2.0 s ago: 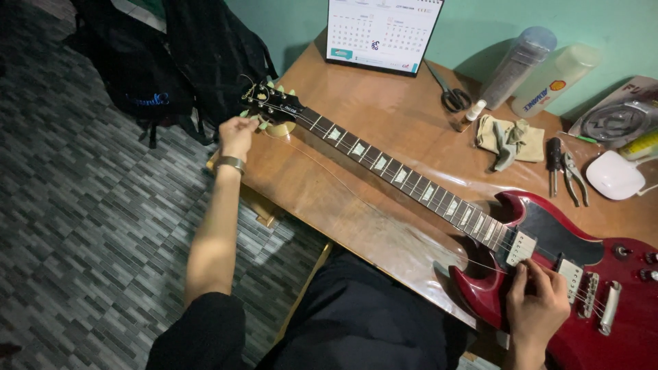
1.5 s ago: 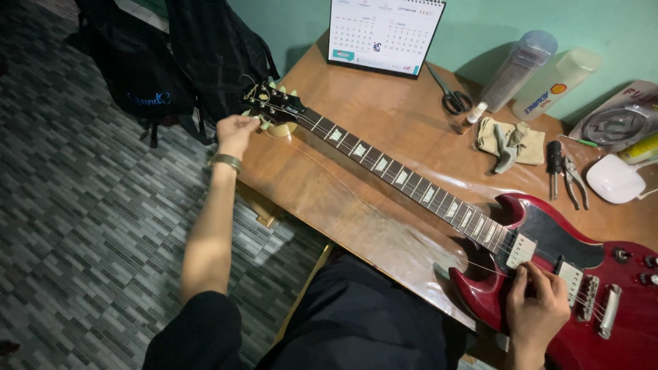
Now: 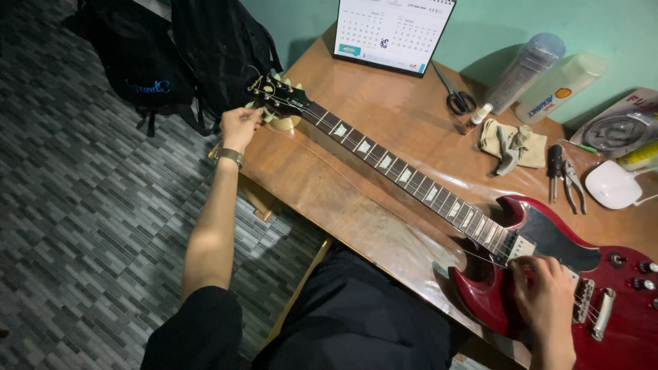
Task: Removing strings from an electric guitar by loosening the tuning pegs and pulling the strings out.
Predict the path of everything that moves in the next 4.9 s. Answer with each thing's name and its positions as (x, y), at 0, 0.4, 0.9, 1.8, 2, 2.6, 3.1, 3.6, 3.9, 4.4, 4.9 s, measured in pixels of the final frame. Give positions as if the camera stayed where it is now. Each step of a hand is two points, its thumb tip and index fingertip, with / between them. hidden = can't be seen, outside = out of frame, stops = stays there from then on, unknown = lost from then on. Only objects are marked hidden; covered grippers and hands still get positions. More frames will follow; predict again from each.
right hand: (511, 268)/(519, 262) (534, 276)/(538, 266) (535, 272)/(540, 266) (460, 218)/(463, 219) (458, 217)/(461, 218) (461, 213)/(465, 215) (408, 177)/(410, 174) (424, 186)/(426, 181) (422, 187)/(423, 181) (422, 186)/(425, 183) (420, 194)/(426, 185)

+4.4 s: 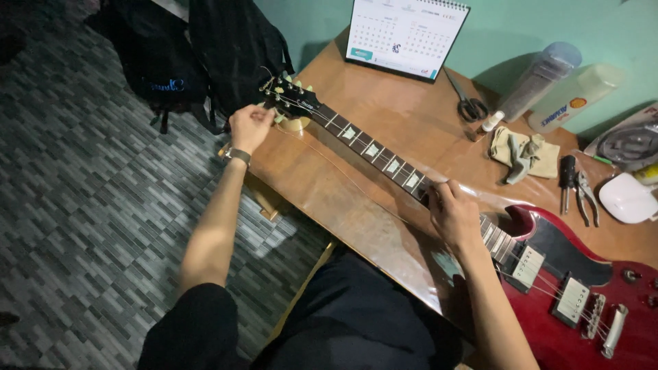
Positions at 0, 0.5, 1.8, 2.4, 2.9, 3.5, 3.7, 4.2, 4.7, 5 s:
left hand: (271, 111)/(268, 116) (275, 111)/(274, 111) (264, 107)/(266, 120) (270, 115)/(262, 112) (269, 117)/(265, 114) (273, 110)/(268, 117) (272, 115)/(264, 116) (272, 113)/(264, 114) (271, 113)/(263, 113) (261, 103)/(269, 121)
right hand: (430, 192)/(433, 189) (427, 200)/(433, 191) (543, 273)/(546, 269) (503, 241)/(505, 240) (501, 241)/(499, 237) (497, 238)/(495, 234) (498, 239)/(497, 236) (501, 239)/(498, 235) (500, 237)/(499, 235) (484, 228)/(484, 224)

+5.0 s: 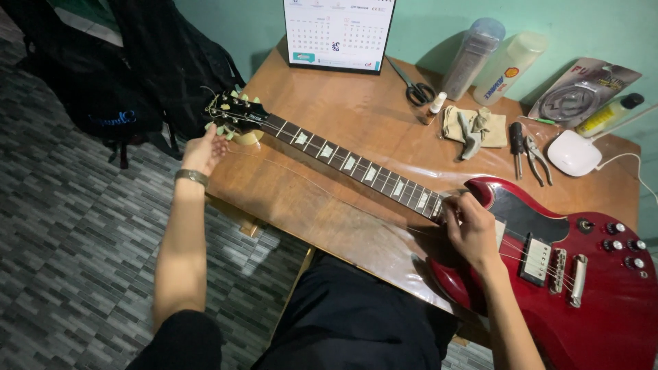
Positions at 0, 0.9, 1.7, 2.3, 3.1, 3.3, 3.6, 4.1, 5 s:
thin metal guitar string: (342, 203) (342, 203) (342, 203) (342, 203) (342, 203) (354, 209) (372, 217) (354, 226) (404, 230)
thin metal guitar string: hidden (355, 174) (353, 173) (363, 188) (364, 201) (369, 206) (377, 214) (366, 224) (429, 224)
left hand: (210, 121)/(223, 138) (225, 129)/(219, 130) (241, 123)/(243, 118) (255, 121)/(258, 117) (340, 227)/(337, 187) (369, 228)/(372, 202) (362, 220)/(362, 216) (296, 211)/(299, 219) (303, 194)/(292, 209)
right hand: (445, 207)/(444, 204) (445, 206)/(444, 204) (464, 205)/(462, 203) (512, 222)/(509, 220) (417, 229)/(413, 226) (408, 223)/(406, 223) (399, 225)/(398, 221) (407, 235)/(415, 222) (570, 292)/(581, 285)

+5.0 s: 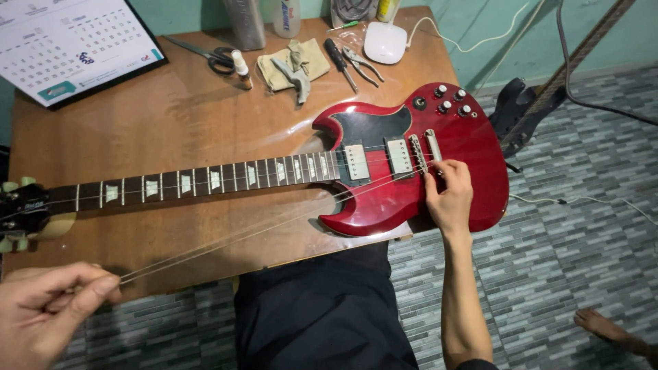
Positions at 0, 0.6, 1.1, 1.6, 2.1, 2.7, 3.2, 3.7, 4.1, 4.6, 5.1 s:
thin metal guitar string: (257, 232) (241, 211) (242, 213) (200, 220) stops
thin metal guitar string: (257, 226) (239, 208) (238, 211) (205, 211) stops
left hand: (111, 284)/(116, 305) (120, 236)/(126, 248) (100, 240)/(100, 239) outside outside outside outside outside outside/(8, 249) outside/(5, 252) outside
right hand: (429, 173)/(432, 163) (419, 172)/(418, 165) (384, 180)/(378, 175) (375, 167)/(376, 156) (376, 171)/(381, 155) stops

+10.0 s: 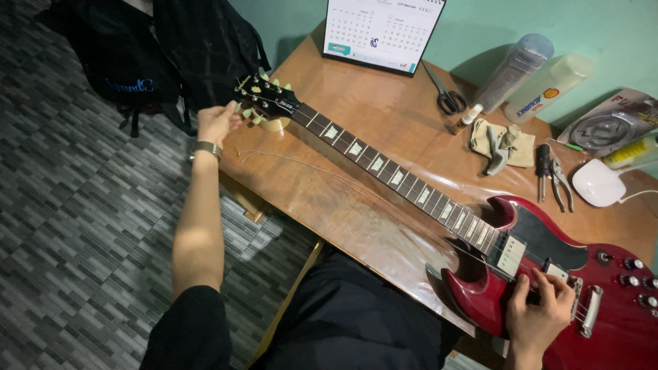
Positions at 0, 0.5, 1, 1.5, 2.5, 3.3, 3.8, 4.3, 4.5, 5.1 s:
thin metal guitar string: (381, 168) (381, 168) (381, 168) (381, 168) (394, 185) (385, 196) (415, 211) (400, 215) (383, 196) (379, 188)
left hand: (235, 101)/(237, 105) (231, 105)/(235, 114) (231, 102)/(237, 112) (233, 102)/(240, 111) (307, 128)/(293, 103) (310, 153)/(307, 149) (392, 217)/(384, 192) (381, 209)/(375, 196) (285, 145)/(285, 150) (248, 71)/(244, 73)
right hand: (527, 277)/(535, 271) (527, 278)/(536, 272) (527, 278)/(535, 272) (522, 273)/(527, 266) (539, 262)/(536, 256) (488, 264)/(489, 255) (588, 334)/(602, 328) (575, 317)/(593, 311) (549, 292)/(561, 286) (550, 291)/(561, 286)

